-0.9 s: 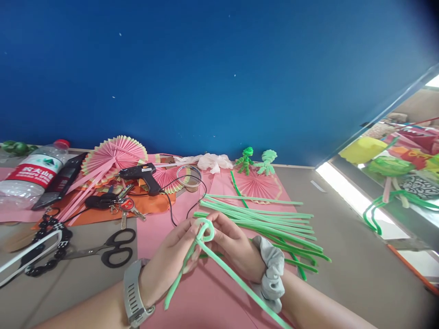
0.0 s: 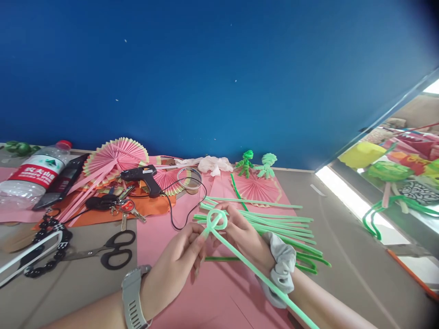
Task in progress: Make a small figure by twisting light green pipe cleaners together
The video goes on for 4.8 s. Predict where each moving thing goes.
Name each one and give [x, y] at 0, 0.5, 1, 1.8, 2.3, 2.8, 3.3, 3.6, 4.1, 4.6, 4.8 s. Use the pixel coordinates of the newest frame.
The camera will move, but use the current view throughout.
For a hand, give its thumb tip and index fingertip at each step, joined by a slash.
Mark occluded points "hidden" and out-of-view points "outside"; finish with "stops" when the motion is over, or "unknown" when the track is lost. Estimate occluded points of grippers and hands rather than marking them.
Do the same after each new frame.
light green pipe cleaner figure: [215, 223] [197, 213] [196, 213] [226, 271] [205, 223] [211, 233] [212, 231] [211, 232] [206, 228] stops
left hand: [204, 233]/[208, 238] [197, 226]/[199, 220] [190, 217]/[189, 238] [210, 261]/[206, 286] [203, 231]/[205, 241] [202, 237]/[211, 242] [207, 237]/[213, 250] [208, 238]/[210, 253] [201, 232]/[198, 253] [201, 231]/[200, 248] [197, 234]/[202, 237]
right hand: [216, 214]/[217, 216] [213, 236]/[216, 254] [225, 238]/[226, 256] [229, 232]/[234, 245] [219, 258]/[214, 257] [215, 252]/[214, 207] [210, 240]/[206, 237] [211, 240]/[206, 240] [213, 237]/[204, 218] [213, 237]/[206, 215] [219, 225]/[208, 207]

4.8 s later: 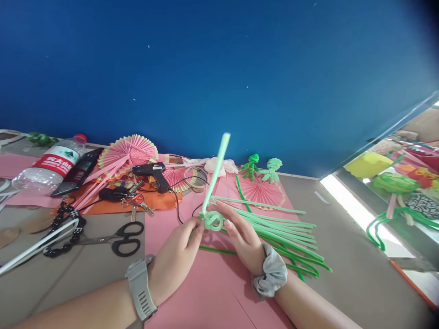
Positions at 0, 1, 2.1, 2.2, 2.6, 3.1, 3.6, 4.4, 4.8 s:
light green pipe cleaner figure: [213, 221] [218, 229] [217, 235] [216, 228] [216, 237] [205, 209] [225, 254] [205, 209] [204, 204]
left hand: [204, 229]/[209, 232] [212, 235]/[215, 255] [213, 231]/[210, 251] [212, 227]/[212, 246] [214, 241]/[214, 256] [202, 216]/[202, 232] [214, 252]/[217, 266] [201, 212]/[197, 230] [198, 208]/[197, 230]
right hand: [225, 222]/[215, 205] [226, 233]/[211, 215] [219, 247]/[212, 220] [228, 236]/[218, 210] [217, 229]/[212, 227] [226, 222]/[222, 225] [223, 216]/[220, 225] [223, 239]/[210, 234] [232, 210]/[225, 213]

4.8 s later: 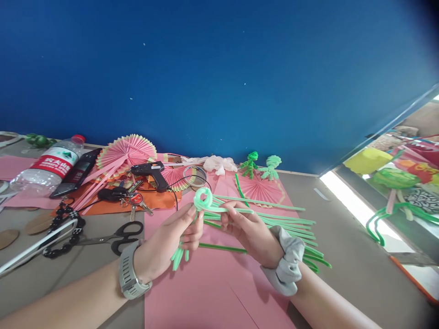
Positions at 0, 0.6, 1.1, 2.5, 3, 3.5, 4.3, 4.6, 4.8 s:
light green pipe cleaner figure: [202, 201] [219, 241] [213, 214] [211, 215] [207, 217] [204, 228] [208, 226] stops
left hand: [197, 206]/[195, 227] [207, 241]/[209, 254] [205, 218]/[205, 235] [202, 215]/[215, 221] [205, 228]/[209, 222] [208, 238]/[205, 218] [199, 226]/[209, 242] [199, 223]/[211, 240] [202, 226]/[212, 243]
right hand: [231, 207]/[224, 210] [225, 221]/[221, 226] [225, 241]/[209, 233] [227, 215]/[228, 225] [222, 224]/[224, 231] [217, 236]/[221, 241] [223, 229]/[226, 237] [221, 230]/[228, 237] [220, 229]/[226, 236]

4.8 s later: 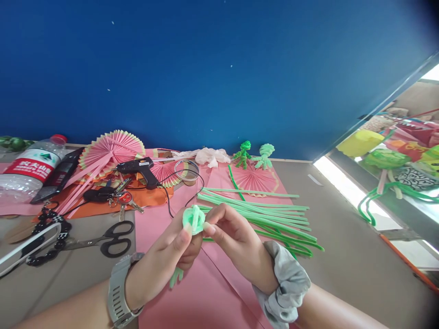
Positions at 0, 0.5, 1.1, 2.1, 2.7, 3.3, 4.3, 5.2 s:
light green pipe cleaner figure: [193, 220] [198, 233] [204, 231] [203, 230] [202, 232] [203, 232] [198, 226] [198, 222]
left hand: [188, 222]/[200, 238] [188, 232]/[201, 248] [198, 232]/[213, 242] [200, 222]/[200, 247] [199, 219]/[185, 255] [194, 227]/[212, 248] [192, 222]/[194, 255] [190, 217]/[197, 250]
right hand: [206, 224]/[214, 231] [206, 245]/[197, 225] [209, 243]/[205, 229] [218, 228]/[210, 237] [219, 233]/[209, 234] [213, 232]/[205, 215] [213, 249]/[204, 234] [218, 236]/[215, 218]

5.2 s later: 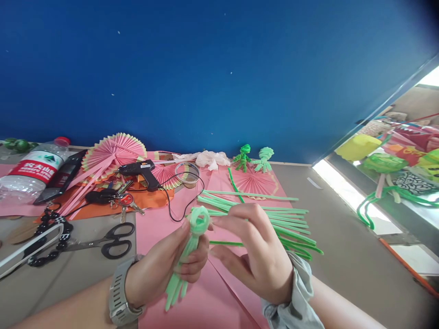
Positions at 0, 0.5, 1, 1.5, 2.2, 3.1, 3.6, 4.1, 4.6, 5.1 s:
light green pipe cleaner figure: [198, 224] [194, 220] [184, 213] [193, 218] [197, 219] [192, 220] [190, 220] [195, 222] [194, 226] [190, 229]
single light green pipe cleaner: hidden hidden hidden [270, 222] [272, 226] [264, 231] [256, 235] [259, 242] [260, 242] [264, 239]
left hand: [191, 219]/[197, 252] [187, 211]/[199, 241] [183, 210]/[189, 239] [190, 215]/[194, 233] [188, 216]/[203, 232] [182, 215]/[201, 232] [187, 215]/[199, 227] [188, 219]/[200, 213] [186, 215]/[201, 211] [187, 219]/[199, 233]
right hand: [218, 238]/[214, 220] [209, 227]/[203, 220] [220, 213]/[217, 207] [224, 209]/[220, 211] [218, 220]/[217, 225] [213, 226]/[214, 230] [205, 241]/[202, 241] [212, 247]/[218, 253] [207, 244]/[210, 250] [208, 241]/[207, 244]

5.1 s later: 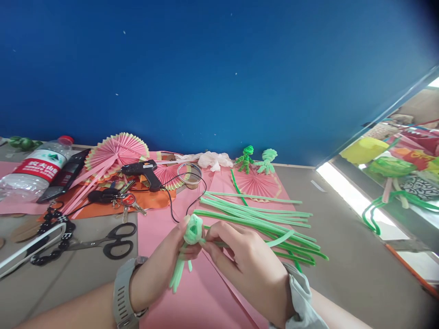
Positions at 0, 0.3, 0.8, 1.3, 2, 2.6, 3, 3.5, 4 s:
light green pipe cleaner figure: [193, 231] [196, 240] [220, 280] [218, 270] [204, 233] [199, 222] [191, 222] [209, 263] [216, 269]
single light green pipe cleaner: [269, 244] [275, 234] [231, 252] [272, 230] [216, 235] [292, 265] [202, 235] [236, 243] [228, 252]
left hand: [190, 221]/[202, 235] [194, 226]/[198, 250] [220, 268]/[220, 291] [224, 271]/[221, 280] [204, 227]/[211, 245] [195, 212]/[197, 237] [189, 208]/[186, 237] [205, 238]/[213, 270] [218, 268]/[217, 275]
right hand: [211, 244]/[210, 248] [211, 250]/[215, 250] [229, 257]/[233, 260] [226, 247]/[226, 260] [231, 237]/[218, 237] [220, 247]/[202, 233] [218, 242]/[206, 238] [223, 249]/[232, 258] [230, 253]/[224, 264]

